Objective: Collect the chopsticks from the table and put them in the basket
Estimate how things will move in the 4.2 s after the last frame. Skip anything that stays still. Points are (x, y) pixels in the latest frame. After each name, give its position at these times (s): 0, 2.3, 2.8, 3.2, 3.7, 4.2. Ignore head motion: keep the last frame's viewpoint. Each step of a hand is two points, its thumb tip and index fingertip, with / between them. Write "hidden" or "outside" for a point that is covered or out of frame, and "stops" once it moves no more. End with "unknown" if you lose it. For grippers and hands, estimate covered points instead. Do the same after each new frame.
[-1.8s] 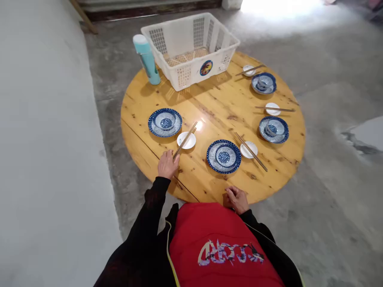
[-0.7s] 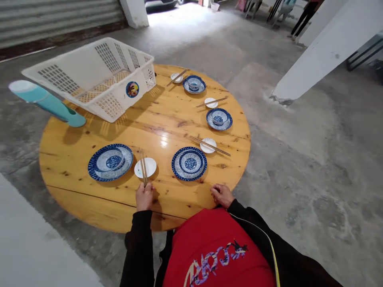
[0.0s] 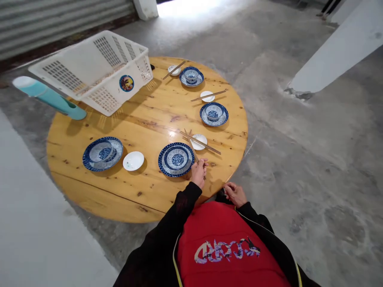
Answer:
wooden chopsticks: (191, 146) (224, 151) (262, 122) (284, 101) (277, 88) (248, 81)
right hand: (225, 186)/(224, 189) (217, 150)/(223, 158) (254, 120)/(250, 129) (283, 102)/(276, 108) (277, 93)/(273, 100) (250, 81)/(251, 86)

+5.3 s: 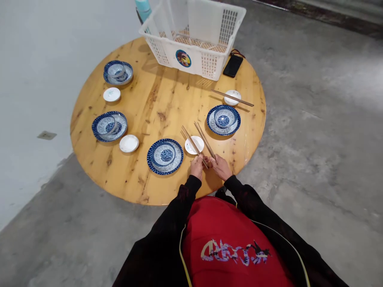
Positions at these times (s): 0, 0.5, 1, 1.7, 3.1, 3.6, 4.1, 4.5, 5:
wooden chopsticks: (206, 142) (204, 145) (205, 149) (210, 153) hidden hidden hidden (241, 135) (251, 108)
right hand: (211, 158)/(212, 162) (207, 158)/(207, 163) (208, 165)/(208, 170) (211, 174)/(212, 171) (221, 166)/(220, 149) (241, 170)/(237, 155) (279, 159)/(282, 141) (268, 114)/(266, 108) (244, 104)/(246, 103)

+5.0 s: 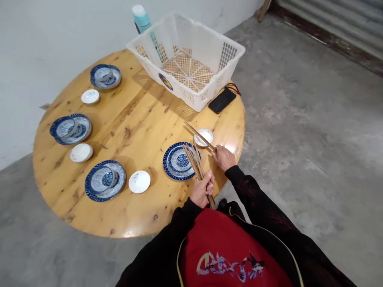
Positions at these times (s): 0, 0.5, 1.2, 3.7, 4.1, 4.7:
wooden chopsticks: (198, 171) (197, 157) (210, 149) (205, 159) (230, 157) (272, 144)
wooden chopsticks: (200, 136) (211, 132) hidden hidden hidden hidden
left hand: (212, 171)/(212, 182) (206, 152)/(214, 155) (222, 146)/(226, 155) (218, 150)/(214, 163) (248, 147)/(239, 157) (305, 123)/(290, 141)
right hand: (212, 152)/(217, 150) (222, 158)/(221, 163) (226, 172)/(228, 172) (212, 173)/(216, 173) (234, 178)/(239, 175) (270, 163)/(272, 162)

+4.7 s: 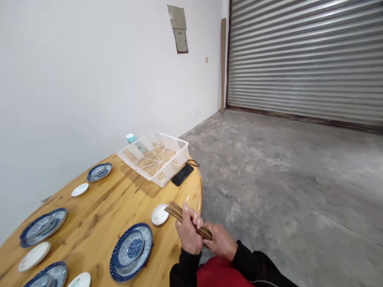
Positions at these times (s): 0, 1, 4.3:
wooden chopsticks: (188, 221) (160, 183) (167, 153)
left hand: (187, 204)/(192, 218) (148, 179)/(154, 176) (161, 205)/(166, 208)
right hand: (203, 241)/(205, 239) (173, 195)/(177, 196) (164, 146)/(170, 146)

